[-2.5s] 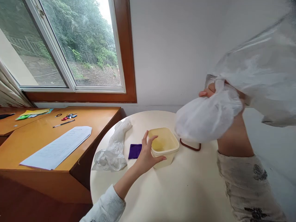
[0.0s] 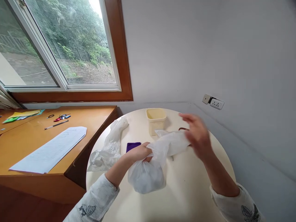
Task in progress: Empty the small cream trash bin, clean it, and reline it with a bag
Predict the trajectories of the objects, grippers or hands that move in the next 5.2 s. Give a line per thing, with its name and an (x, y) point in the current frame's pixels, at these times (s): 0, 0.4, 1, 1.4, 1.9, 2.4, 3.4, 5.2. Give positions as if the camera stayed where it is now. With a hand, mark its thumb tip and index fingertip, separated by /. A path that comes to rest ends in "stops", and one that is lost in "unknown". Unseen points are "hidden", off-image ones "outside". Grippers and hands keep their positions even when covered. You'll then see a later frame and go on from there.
filled white trash bag: (149, 168) (147, 173) (144, 175) (145, 175) (150, 178) (148, 179) (150, 162) (152, 168)
right hand: (185, 133)/(183, 117) (152, 169)/(142, 141) (160, 162)/(159, 160) (167, 151)/(164, 156) (163, 145)/(158, 144) (159, 143)/(158, 143) (163, 147)/(162, 148) (149, 159)/(144, 161)

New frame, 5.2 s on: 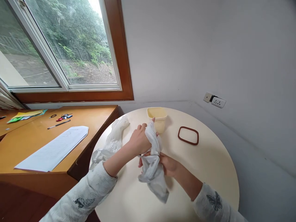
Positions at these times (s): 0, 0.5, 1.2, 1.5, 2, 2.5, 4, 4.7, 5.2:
filled white trash bag: (153, 166) (162, 147) (152, 171) (154, 165) (157, 164) (157, 164) (160, 159) (159, 168) (160, 170)
left hand: (158, 134)/(154, 119) (154, 143)/(154, 122) (152, 143)/(156, 135) (157, 148)/(156, 138) (159, 152)/(160, 146) (159, 152)/(160, 147) unknown

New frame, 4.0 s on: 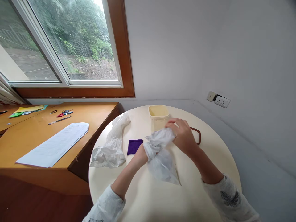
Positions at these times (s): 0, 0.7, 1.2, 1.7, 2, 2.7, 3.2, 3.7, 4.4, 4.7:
filled white trash bag: (161, 159) (160, 168) (161, 170) (163, 164) (164, 164) (163, 164) (159, 163) (159, 166) (157, 165) (159, 168)
right hand: (172, 130)/(166, 128) (152, 153)/(153, 152) (159, 153)/(160, 153) (165, 148)/(164, 148) (165, 146)/(162, 145) (164, 146)/(161, 147) (161, 150)/(156, 149) (161, 149)/(160, 148) (162, 149)/(159, 145) (156, 151)/(154, 147)

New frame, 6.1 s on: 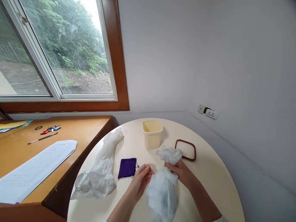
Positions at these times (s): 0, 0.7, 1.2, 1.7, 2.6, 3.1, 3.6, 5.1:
filled white trash bag: (163, 187) (176, 123) (175, 128) (172, 127) (169, 125) (172, 130) (176, 134) (176, 134)
brown bin rim ring: (185, 150) (185, 150) (185, 150) (185, 150) (185, 150) (185, 150) hidden (185, 159)
left hand: (150, 167)/(151, 170) (151, 170)/(147, 172) (151, 167)/(148, 170) (150, 166)/(148, 169) (150, 167)/(148, 170) (151, 167)/(149, 170) (151, 168)/(149, 171) (133, 175)/(133, 164)
right hand: (167, 163)/(166, 163) (185, 116)/(184, 116) (181, 127)/(180, 128) (184, 129)/(183, 129) (172, 127)/(165, 120) (172, 133)/(169, 127) unknown

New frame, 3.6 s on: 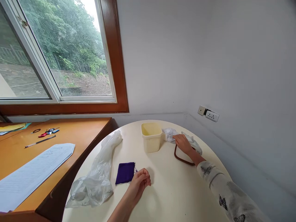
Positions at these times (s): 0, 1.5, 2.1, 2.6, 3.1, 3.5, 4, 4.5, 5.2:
purple cloth: (125, 173) (127, 172) (128, 169) (147, 187) (158, 171) (141, 181) (139, 185) (151, 169) (160, 173)
left hand: (149, 174)/(148, 177) (131, 181)/(131, 169) (129, 178)/(134, 175) (144, 174)/(143, 177) (139, 169)/(142, 172) (137, 168)/(149, 166) (136, 169)/(151, 170) (150, 171)/(157, 169) (147, 144)/(144, 137)

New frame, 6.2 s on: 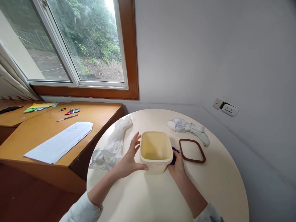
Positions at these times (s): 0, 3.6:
small cream trash bin: (156, 152) (165, 163)
purple cloth: (174, 155) (157, 175)
left hand: (148, 169)/(138, 134) (161, 182)/(148, 149)
right hand: (171, 150)/(170, 148) (160, 177)/(156, 182)

